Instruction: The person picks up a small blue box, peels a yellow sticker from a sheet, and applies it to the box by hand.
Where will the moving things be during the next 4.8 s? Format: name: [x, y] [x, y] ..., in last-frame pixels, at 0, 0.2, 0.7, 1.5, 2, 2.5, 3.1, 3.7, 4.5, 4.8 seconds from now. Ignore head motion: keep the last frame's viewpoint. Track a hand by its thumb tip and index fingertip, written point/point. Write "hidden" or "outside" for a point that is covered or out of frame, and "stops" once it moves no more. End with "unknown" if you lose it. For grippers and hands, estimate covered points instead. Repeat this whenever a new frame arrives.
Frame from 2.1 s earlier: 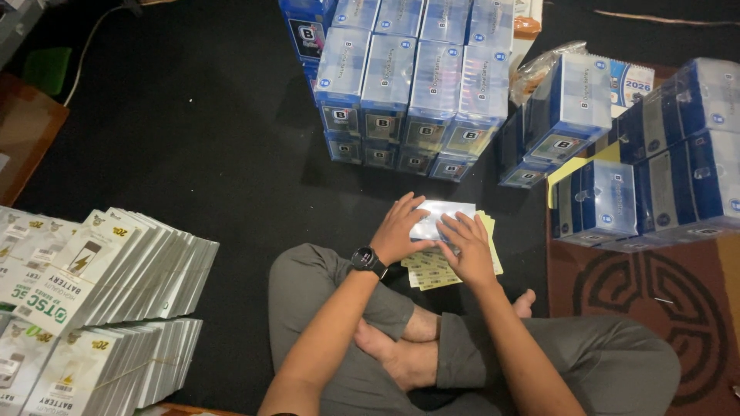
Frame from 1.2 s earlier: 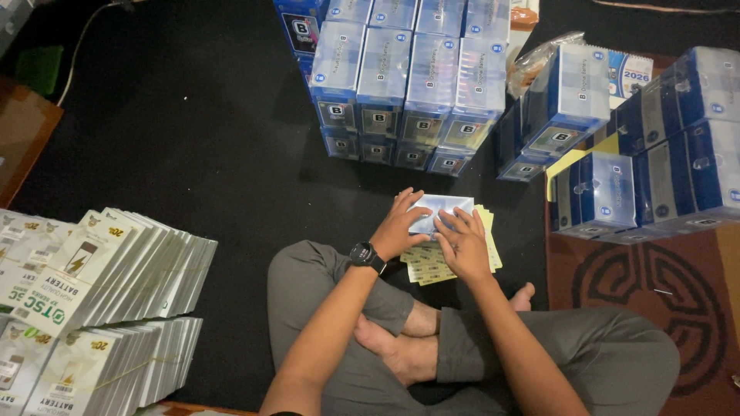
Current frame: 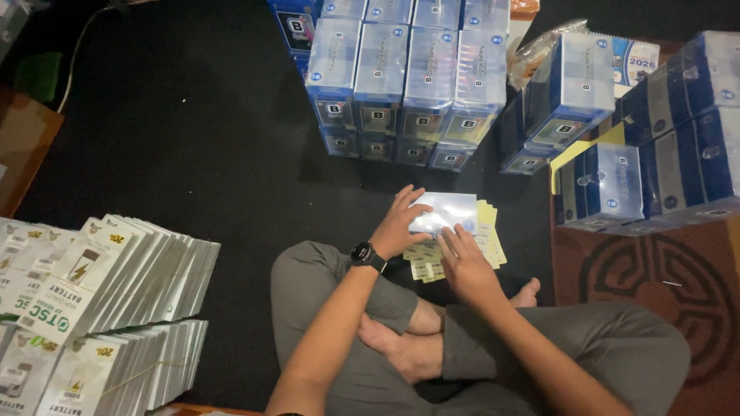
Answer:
left hand: [431, 237]/[431, 211] [432, 237]/[432, 211] [433, 238]/[432, 210] [430, 239]/[432, 209] [429, 238]/[432, 207] [432, 240]/[431, 208] [434, 246]/[432, 208] [433, 244]/[430, 207] [433, 240]/[395, 181] [430, 241]/[406, 187]
right hand: [443, 261]/[438, 238] [441, 268]/[437, 235] [440, 242]/[443, 234] [434, 241]/[441, 243] [434, 241]/[439, 235] [433, 249]/[437, 253] [451, 240]/[448, 235] [446, 239]/[444, 211] [435, 230]/[431, 211] [439, 226]/[438, 215]

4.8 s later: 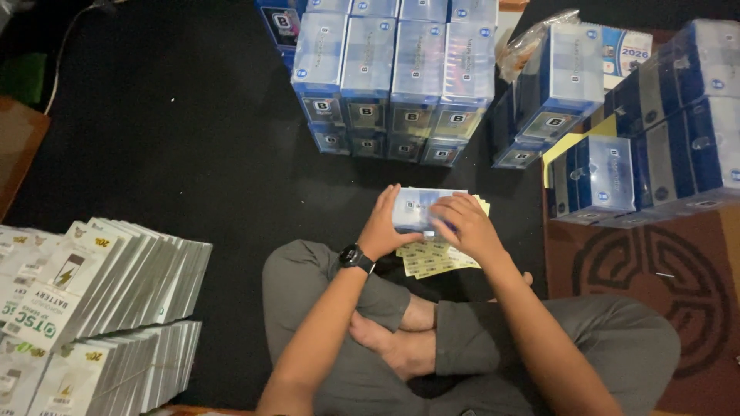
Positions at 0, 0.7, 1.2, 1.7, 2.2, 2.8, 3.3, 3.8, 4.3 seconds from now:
left hand: [422, 237]/[398, 184] [395, 225]/[399, 184] [401, 188]/[400, 184] [400, 182]/[396, 190] [396, 183]/[395, 189] [394, 181]/[392, 190] [394, 183]/[391, 192] [399, 190]/[390, 184] [419, 218]/[388, 173]
right hand: [431, 222]/[430, 211] [464, 221]/[456, 189] [456, 190]/[459, 186] [457, 178]/[459, 187] [455, 179]/[457, 188] [449, 181]/[446, 188] [449, 188]/[447, 196] [444, 191]/[465, 170] [437, 203]/[468, 172]

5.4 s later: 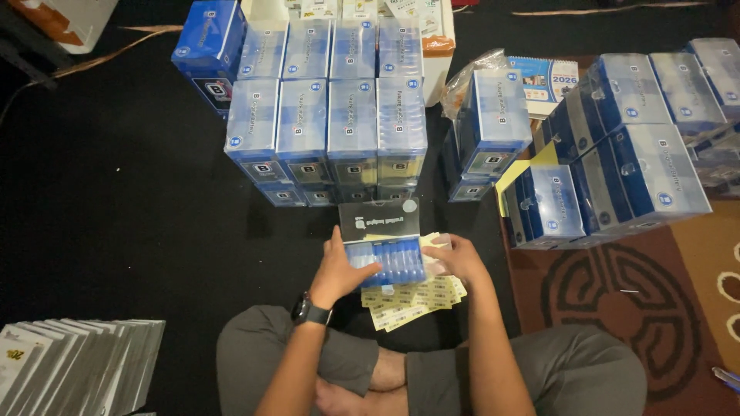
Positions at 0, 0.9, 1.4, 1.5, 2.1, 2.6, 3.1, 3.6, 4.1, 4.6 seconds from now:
left hand: [381, 268]/[335, 229] [360, 289]/[354, 298] [376, 264]/[357, 268] [385, 265]/[359, 264] [328, 268]/[333, 242] [327, 264]/[329, 241] [366, 266]/[371, 260] [402, 292]/[398, 278] [392, 291]/[394, 276] [390, 290]/[394, 276]
right hand: [422, 250]/[434, 243] [400, 289]/[402, 289] [395, 303]/[395, 286] [395, 305]/[397, 289] [396, 304]/[397, 288] [398, 303]/[395, 286] [422, 266]/[417, 256] [409, 266]/[422, 265] [397, 261]/[419, 258] [407, 259]/[421, 256]

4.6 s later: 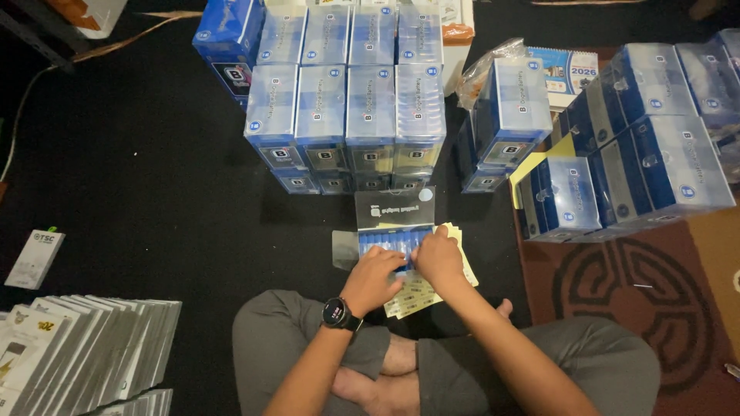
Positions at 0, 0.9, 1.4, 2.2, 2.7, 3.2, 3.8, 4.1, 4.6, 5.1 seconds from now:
small blue battery packs: [424, 242] [430, 240] [473, 238] [520, 216] [506, 240] [499, 248] [499, 241] [502, 249] stops
left hand: [402, 278]/[406, 264] [408, 283]/[406, 267] [439, 286]/[393, 221] [498, 253]/[496, 216] [503, 275]/[501, 254] [500, 294]/[489, 253] [486, 306]/[495, 291] [475, 315]/[489, 307] [407, 276]/[411, 266] [418, 289]/[411, 267]
right hand: [419, 249]/[432, 247] [428, 246]/[437, 253] [512, 229]/[514, 249] [488, 233]/[504, 224] [493, 238]/[503, 230] [490, 245]/[506, 238] [475, 255]/[519, 228] [472, 258]/[522, 224] [410, 246]/[422, 239] [412, 250]/[425, 231]

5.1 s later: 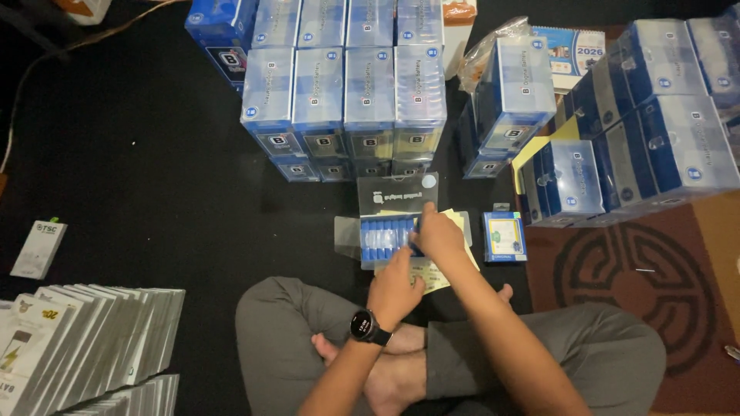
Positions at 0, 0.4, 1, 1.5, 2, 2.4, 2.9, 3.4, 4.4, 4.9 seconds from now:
small blue battery packs: [415, 236] [415, 234] [413, 230] [410, 231] [417, 229] [496, 227] [518, 285] [507, 232] stops
left hand: [419, 278]/[413, 255] [421, 281]/[411, 257] [419, 288]/[413, 254] [418, 293]/[410, 253] [422, 293]/[410, 253] [403, 259]/[415, 243] [508, 283]/[500, 254] [503, 231]/[480, 221] [503, 243]/[482, 217] [507, 257]/[480, 227]
right hand: [414, 239]/[427, 220] [416, 239]/[427, 220] [409, 239]/[422, 222] [414, 230]/[421, 220] [423, 219]/[433, 201] [528, 229]/[527, 199] [519, 267]/[509, 246] [510, 241]/[517, 235] [498, 236]/[507, 223] [504, 239]/[522, 221]

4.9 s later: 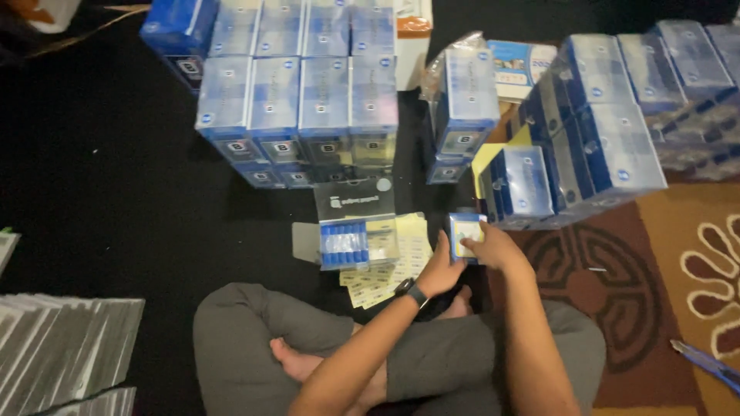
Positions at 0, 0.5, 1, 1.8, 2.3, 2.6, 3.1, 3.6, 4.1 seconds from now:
small blue battery packs: [358, 243] [358, 243] [359, 239] [365, 240] [364, 234] [413, 227] [424, 281] [477, 231] [471, 231]
left hand: [465, 259]/[441, 231] [370, 279]/[376, 273] [350, 279]/[344, 260] [352, 278]/[344, 259] [352, 277]/[342, 256] [351, 278]/[348, 255] [422, 278]/[419, 256] [474, 234]/[455, 221] [467, 236]/[445, 226]
right hand: [462, 242]/[480, 224] [367, 245]/[370, 232] [345, 251]/[374, 240] [360, 261]/[378, 240] [368, 249]/[385, 225] [434, 238]/[440, 205] [445, 266]/[433, 240] [491, 231]/[493, 215] [480, 232]/[489, 225]

